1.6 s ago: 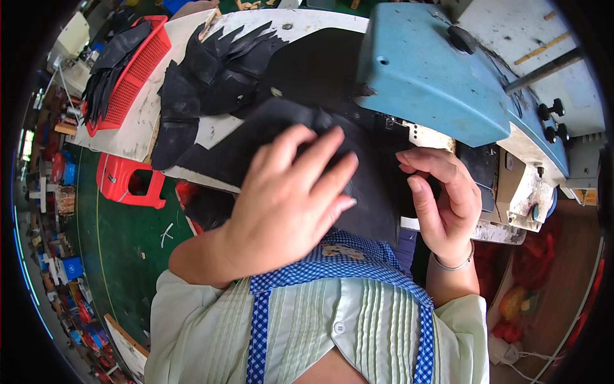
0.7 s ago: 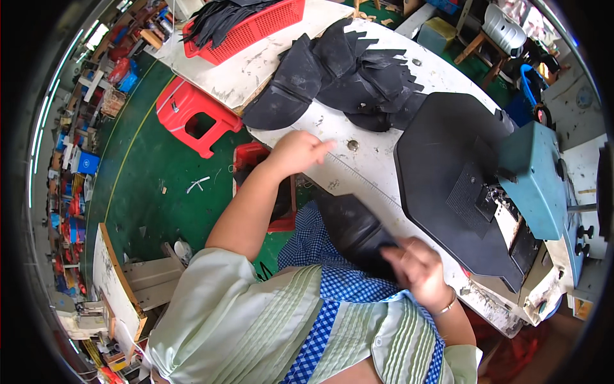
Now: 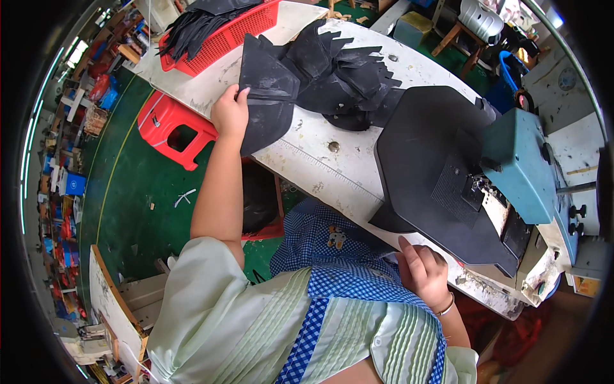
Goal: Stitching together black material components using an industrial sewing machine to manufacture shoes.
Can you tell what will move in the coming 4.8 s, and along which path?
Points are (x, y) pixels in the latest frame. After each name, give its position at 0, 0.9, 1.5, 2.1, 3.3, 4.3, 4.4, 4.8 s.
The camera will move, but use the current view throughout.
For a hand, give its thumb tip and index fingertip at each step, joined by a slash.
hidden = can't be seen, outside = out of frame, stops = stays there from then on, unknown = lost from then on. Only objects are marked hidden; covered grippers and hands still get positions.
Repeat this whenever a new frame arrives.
black leather shoe piece: (267, 95) (432, 206) (442, 206) (438, 193) (447, 179) (443, 141) (442, 133) (428, 104)
left hand: (246, 90)/(238, 91) (431, 220)/(452, 193) (445, 208)/(461, 184) (446, 202)/(460, 182) (434, 189)/(460, 170) (446, 171)/(450, 142) (444, 163)/(453, 134) (434, 123)/(433, 97)
right hand: (402, 254)/(404, 236) (454, 244)/(461, 207) (466, 226)/(466, 199) (459, 237)/(467, 204) (461, 230)/(465, 202) (465, 228)/(467, 205) (466, 226)/(467, 205) (466, 220)/(469, 206)

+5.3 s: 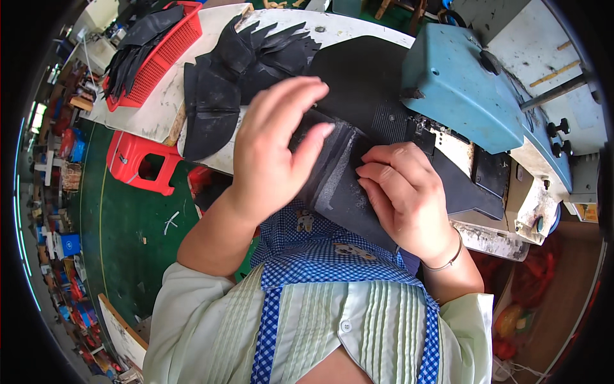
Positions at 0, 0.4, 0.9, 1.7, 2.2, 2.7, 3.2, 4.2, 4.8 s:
black leather shoe piece: (338, 168) (306, 210) (353, 189) hidden hidden hidden hidden hidden hidden
black leather shoe piece: (211, 110) (211, 110) (213, 107) (331, 173) (366, 168) (374, 170) (368, 158) (372, 135) (365, 127)
left hand: (317, 125)/(323, 98) (267, 145)/(268, 137) (214, 111)/(203, 108) (294, 156)/(285, 112) (380, 174)/(397, 137) (386, 163)/(402, 128) (389, 143)/(400, 129) (384, 123)/(392, 111) (362, 162)/(392, 114)
right hand: (367, 185)/(368, 171) (333, 205)/(339, 186) (384, 180)/(387, 179) (388, 203)/(384, 168) (412, 193)/(407, 152) (418, 184)/(410, 149) (419, 184)/(412, 151) (420, 183)/(412, 147) (413, 186)/(410, 151)

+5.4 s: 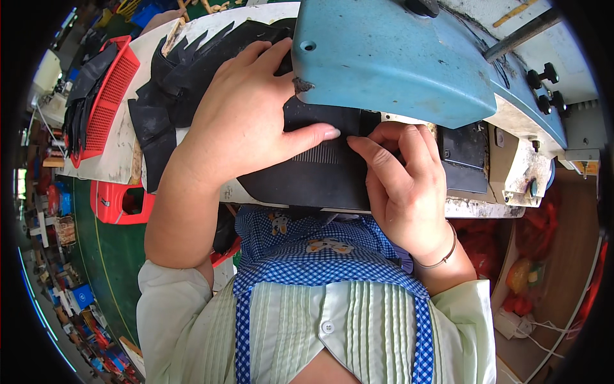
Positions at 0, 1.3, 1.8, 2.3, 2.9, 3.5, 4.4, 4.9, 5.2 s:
black leather shoe piece: (283, 91) (277, 196) (251, 216) (322, 192) (307, 210) stops
black leather shoe piece: (153, 139) (153, 139) (153, 139) (167, 132) (190, 133) (224, 213) (304, 175) (308, 173) (303, 165)
left hand: (315, 127)/(309, 77) (242, 144)/(240, 133) (178, 165)/(180, 171) (159, 137)/(148, 143) (173, 133)/(168, 140) (201, 188)/(200, 149) (329, 164)/(337, 123) (331, 151)/(334, 115) (329, 147)/(338, 113)
right hand: (380, 168)/(357, 138) (314, 191)/(302, 167) (292, 228)/(292, 219) (351, 188)/(360, 182) (270, 241)/(248, 246) (308, 217)/(287, 200) (371, 186)/(357, 145) (373, 182)/(362, 138) (374, 180)/(362, 136)

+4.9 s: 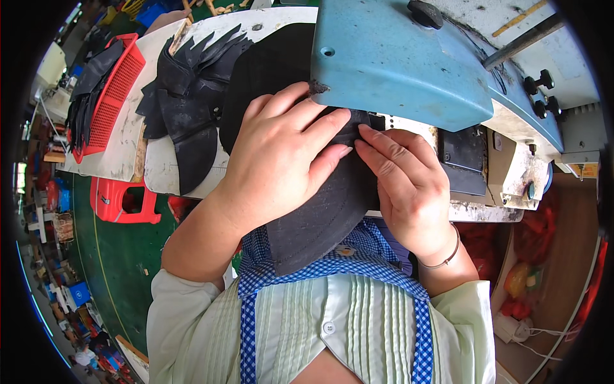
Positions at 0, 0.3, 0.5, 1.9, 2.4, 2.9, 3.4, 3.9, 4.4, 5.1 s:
black leather shoe piece: (317, 173) (312, 165) (309, 157) (299, 128) (281, 100) (270, 68) (289, 196) (272, 209) (287, 192) hidden
black leather shoe piece: (192, 130) (192, 130) (192, 130) (192, 130) (192, 130) (192, 130) (192, 130) (192, 130) (200, 128) (252, 186)
left hand: (337, 153)/(340, 119) (335, 148)/(345, 117) (336, 152)/(340, 113) (315, 164)/(332, 104) (329, 141)/(316, 84) (321, 91)/(307, 46) (275, 186)/(282, 148) (216, 156)/(218, 155) (191, 138)/(171, 124) (202, 181)/(203, 147)
right hand: (377, 184)/(367, 141) (378, 181)/(368, 139) (377, 179)/(366, 136) (381, 166)/(362, 141) (381, 166)/(364, 137) (378, 162)/(365, 132) (334, 221)/(325, 203) (318, 202)/(307, 145) (326, 197)/(329, 186) (309, 210)/(294, 198)

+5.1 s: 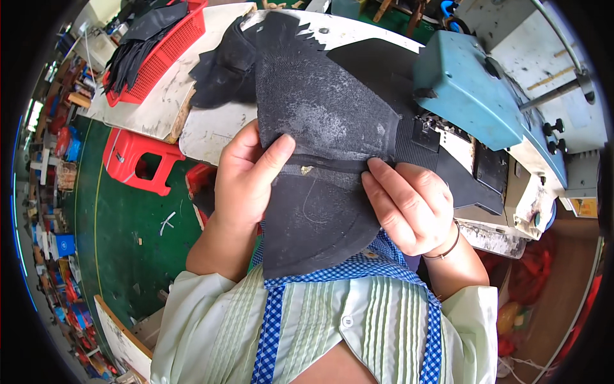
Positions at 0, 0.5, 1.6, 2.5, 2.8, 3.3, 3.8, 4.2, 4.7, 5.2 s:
black leather shoe piece: (321, 165) (370, 176) (380, 175) (371, 157) (377, 146) (379, 137) (370, 127) (367, 119) (357, 95) (340, 65)
left hand: (287, 144)/(293, 115) (389, 180)/(404, 144) (400, 162)/(411, 132) (399, 143)/(406, 119) (396, 134)/(407, 112) (390, 130)/(396, 109) (380, 138)/(388, 107) (377, 155)/(390, 106) (385, 133)/(388, 82) (375, 99)/(359, 54)
right hand: (374, 195)/(370, 180) (419, 195)/(416, 161) (430, 181)/(425, 151) (427, 180)/(422, 142) (425, 181)/(420, 143) (421, 186)/(421, 146) (422, 186)/(420, 148) (427, 176)/(421, 149) stops

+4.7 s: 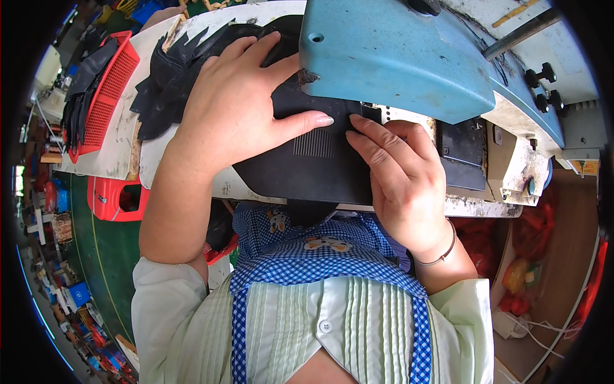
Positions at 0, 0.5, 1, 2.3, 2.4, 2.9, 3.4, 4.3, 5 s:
black leather shoe piece: (276, 86) (253, 59) (267, 175) (241, 281) (250, 287) (288, 333) (300, 352) (314, 311) (306, 292)
left hand: (313, 123)/(305, 62) (296, 85)/(268, 40) (231, 131)/(226, 94) (215, 275)/(237, 241) (202, 263)/(234, 235) (270, 327)/(272, 313) (286, 337)/(293, 329) (305, 285)/(310, 282) (281, 261)/(294, 254)
right hand: (376, 163)/(356, 132) (375, 160)/(356, 133) (331, 226)/(312, 197) (248, 270)/(226, 227) (261, 278)/(255, 238) (304, 311)/(305, 294) (311, 331)/(306, 337) (337, 278)/(328, 264) (362, 266)/(348, 250)

